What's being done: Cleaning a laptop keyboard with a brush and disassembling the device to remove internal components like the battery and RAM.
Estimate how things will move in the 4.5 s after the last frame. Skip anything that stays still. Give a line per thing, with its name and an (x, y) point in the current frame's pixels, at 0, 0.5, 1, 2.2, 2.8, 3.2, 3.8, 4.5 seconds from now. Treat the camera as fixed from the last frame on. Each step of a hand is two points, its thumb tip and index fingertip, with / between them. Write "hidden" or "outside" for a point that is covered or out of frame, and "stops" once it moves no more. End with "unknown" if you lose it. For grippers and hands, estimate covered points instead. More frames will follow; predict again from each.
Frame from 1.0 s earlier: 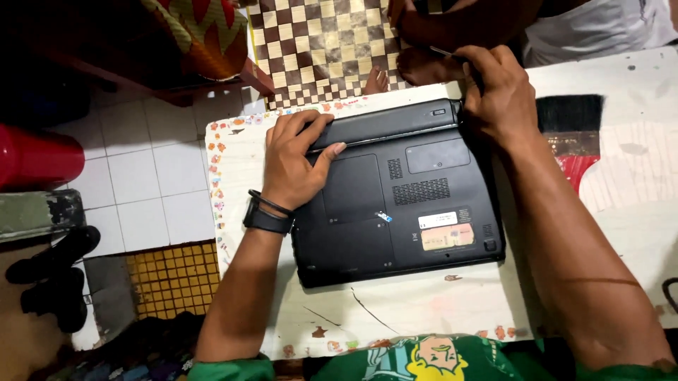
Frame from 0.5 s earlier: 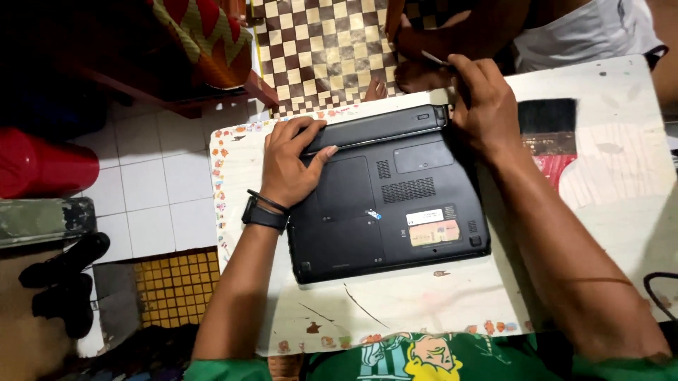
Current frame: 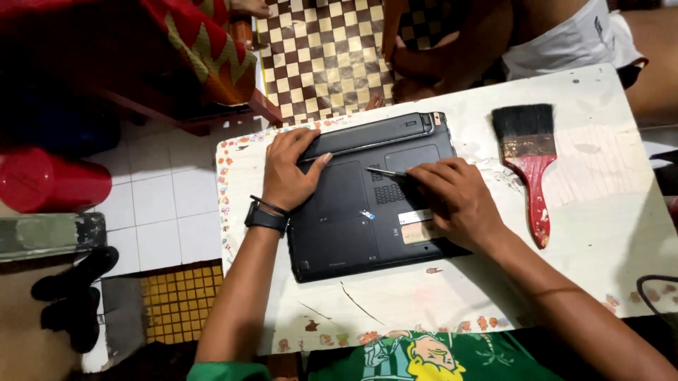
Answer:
black laptop: (376, 198) (389, 204) (381, 208) (390, 196) (392, 209) (398, 219) (388, 181) (388, 180)
red-handled screwdriver: (403, 176) (408, 210) (429, 194) (499, 181) stops
left hand: (329, 154)/(320, 129) (342, 165)/(331, 140) (323, 175)/(309, 147) (328, 223)/(299, 205) (299, 203)/(296, 214) (286, 207)/(299, 191) (279, 174)/(268, 215) (275, 185)/(288, 214)
right hand: (423, 189)/(409, 171) (399, 215)/(399, 203) (427, 194)/(424, 179) (467, 223)/(489, 200) (518, 229)/(483, 201) (506, 229)/(496, 194) (500, 112)/(493, 144) (500, 90)/(487, 131)

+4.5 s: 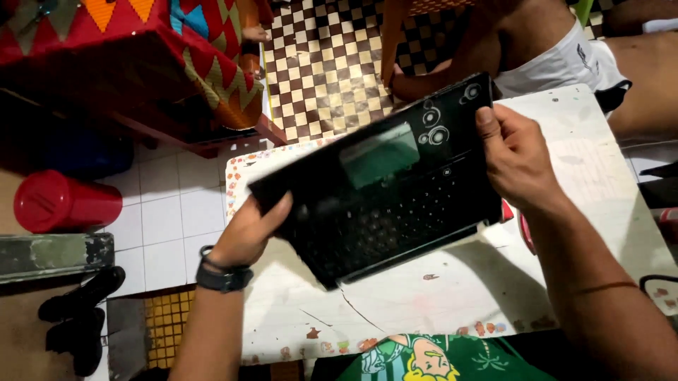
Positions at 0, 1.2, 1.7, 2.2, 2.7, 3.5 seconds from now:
black laptop: (383, 185) (370, 198) (379, 196) (383, 199) stops
red-handled paintbrush: (527, 231) (527, 231) (527, 231) (527, 231) (527, 231) (523, 168)
left hand: (281, 194)/(293, 221) (330, 240)/(339, 233) (349, 243)/(362, 251) (355, 244)/(378, 256) (376, 269)/(384, 274) (325, 249)/(279, 224)
right hand: (480, 105)/(472, 142) (365, 125)/(383, 125) (357, 136)/(380, 134) (362, 139)/(384, 132) (377, 135)/(380, 127) (519, 187)/(544, 188)

